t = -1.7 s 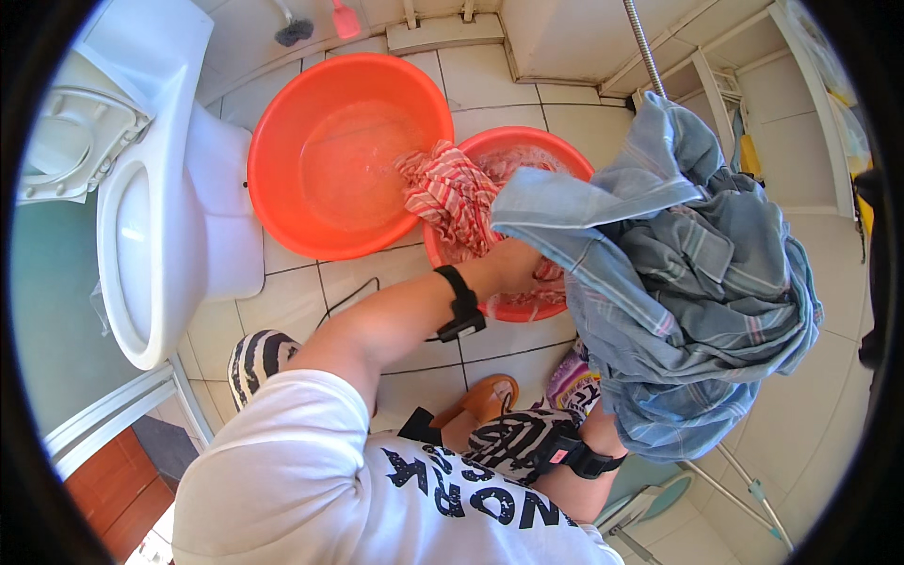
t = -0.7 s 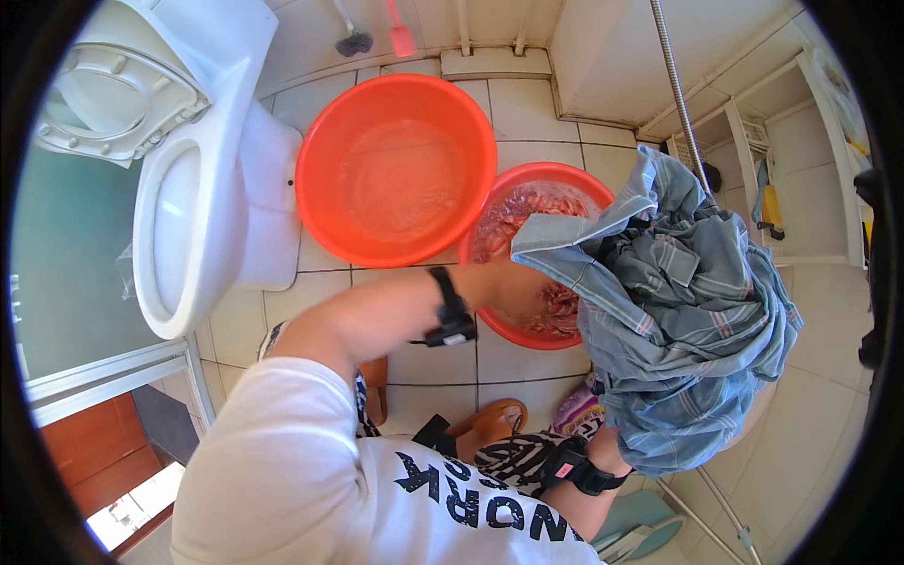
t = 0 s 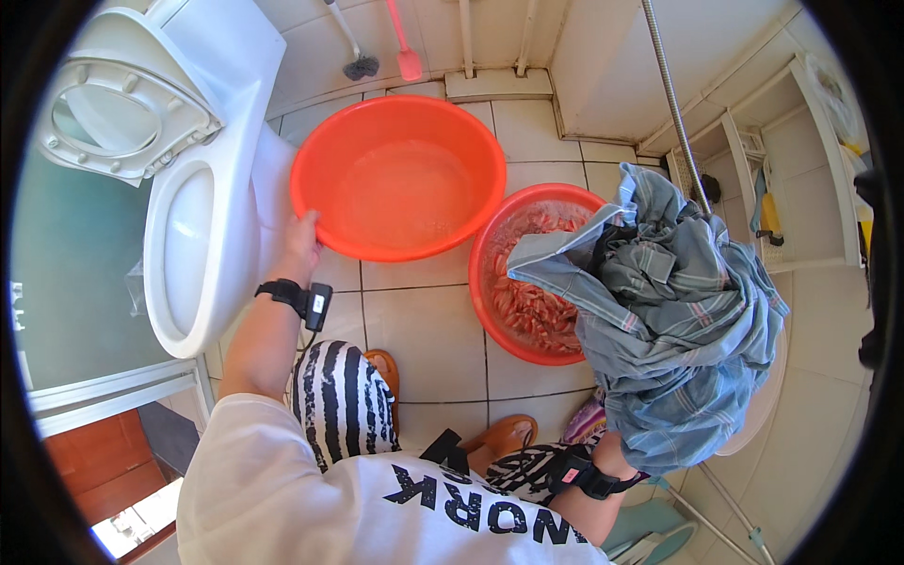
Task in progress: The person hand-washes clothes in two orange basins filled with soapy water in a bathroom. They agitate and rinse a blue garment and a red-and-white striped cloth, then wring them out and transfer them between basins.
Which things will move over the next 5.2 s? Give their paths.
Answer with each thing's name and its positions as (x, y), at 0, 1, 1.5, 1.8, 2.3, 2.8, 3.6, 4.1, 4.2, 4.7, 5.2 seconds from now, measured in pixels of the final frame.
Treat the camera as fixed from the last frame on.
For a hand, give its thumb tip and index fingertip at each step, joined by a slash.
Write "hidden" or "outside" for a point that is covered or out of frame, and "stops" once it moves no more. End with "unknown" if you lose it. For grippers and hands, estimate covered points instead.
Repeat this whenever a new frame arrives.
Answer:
blue plaid garment: (671, 314) (658, 307) (603, 259) (446, 216) (389, 198) (407, 174) (395, 164) stops
red-and-white striped cloth: (530, 294) (530, 294) (530, 294) (530, 294) (530, 294) (561, 277) (536, 268) (530, 272) (527, 273) (543, 247) (533, 268)
orange plastic basin: (398, 178) (380, 118) (388, 204) (373, 204) (390, 205) (404, 159) stops
left hand: (315, 210)/(314, 202) (350, 144)/(344, 136) (320, 231)/(317, 213) (317, 253)/(319, 237) (312, 233)/(308, 230) (447, 203)/(470, 175) (518, 306)/(534, 266) (523, 287)/(529, 260) (527, 276)/(524, 260) (528, 212)/(516, 209) (496, 312)/(515, 284)
right hand: (624, 418)/(636, 407) (622, 398)/(640, 387) (624, 355)/(645, 338) (520, 256)/(527, 233) (412, 221)/(407, 212) (577, 294)/(595, 271) (528, 298)/(564, 275) (529, 290)/(550, 269) (535, 286)/(549, 269) (516, 275)/(517, 260) (519, 284)/(569, 263)

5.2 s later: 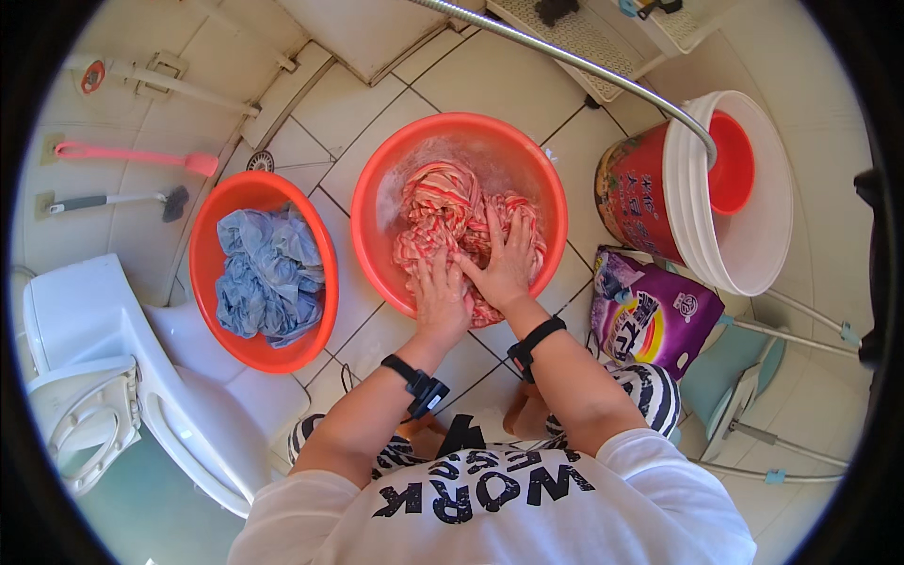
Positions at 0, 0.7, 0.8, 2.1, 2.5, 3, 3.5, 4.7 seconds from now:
red-and-white striped cloth: (463, 233) (454, 221) (453, 223) (471, 255) (463, 233) (476, 243) (471, 228) (470, 233)
left hand: (463, 292)/(458, 259) (469, 229)/(465, 201) (463, 223)/(463, 200) (469, 219)/(466, 214) (432, 178)/(407, 171) (472, 299)/(454, 257) (473, 236)/(465, 224) (460, 283)/(457, 256)
right hand: (460, 259)/(492, 204) (482, 203)/(479, 186) (479, 207)/(474, 190) (475, 203)/(480, 197) (460, 236)/(459, 210) (469, 281)/(504, 231) (463, 224)/(487, 195) (482, 254)/(518, 213)

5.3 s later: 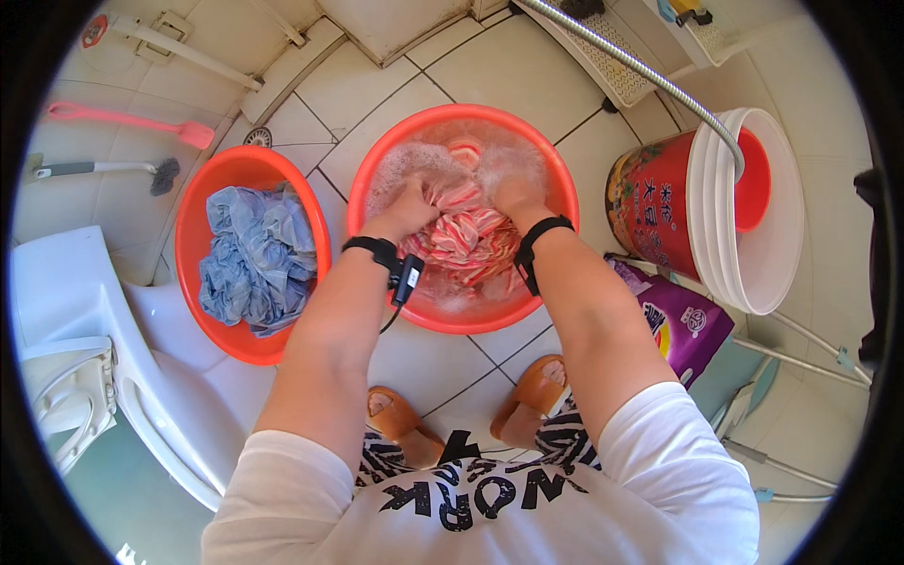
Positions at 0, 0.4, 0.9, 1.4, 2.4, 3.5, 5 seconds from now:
red-and-white striped cloth: (463, 226) (465, 229) (474, 223) (478, 244) (466, 210) (455, 252) (458, 226)
left hand: (439, 205)/(433, 181) (445, 228)/(434, 196) (475, 265)/(469, 224) (475, 201)/(461, 181) (469, 257)/(458, 226) (445, 261)/(424, 234) (445, 266)/(433, 245)
right hand: (483, 169)/(489, 164) (460, 259)/(480, 224) (476, 241)/(525, 213) (488, 187)/(511, 175) (474, 245)/(506, 211) (463, 273)/(486, 240) (469, 262)/(495, 219)

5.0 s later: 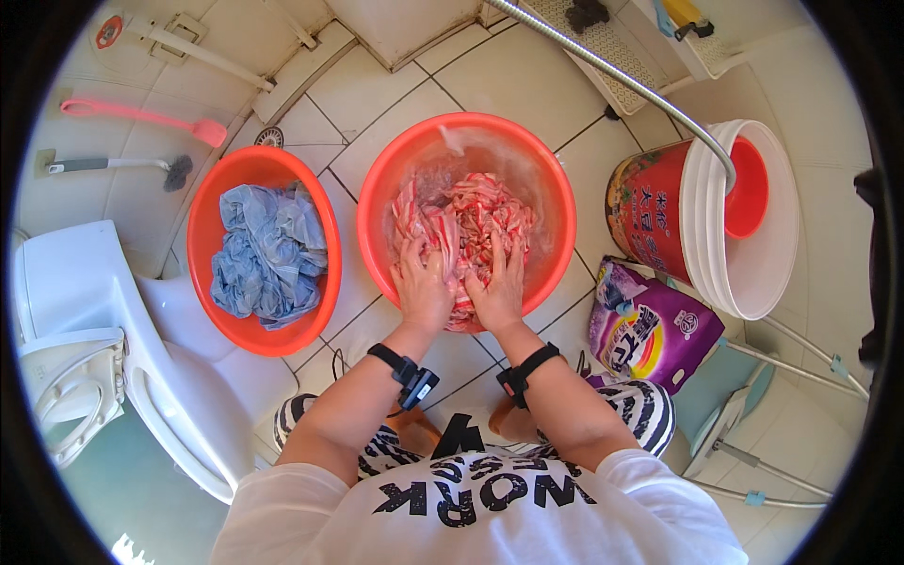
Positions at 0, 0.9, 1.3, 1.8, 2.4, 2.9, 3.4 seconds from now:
red-and-white striped cloth: (460, 237) (462, 231) (453, 246) outside hidden hidden hidden
left hand: (446, 275)/(436, 255) (422, 215)/(418, 204) (412, 316)/(394, 281) outside/(344, 501) (277, 510)/(271, 437) unknown
right hand: (470, 273)/(497, 232) (475, 262)/(510, 227) (456, 317)/(462, 286) unknown

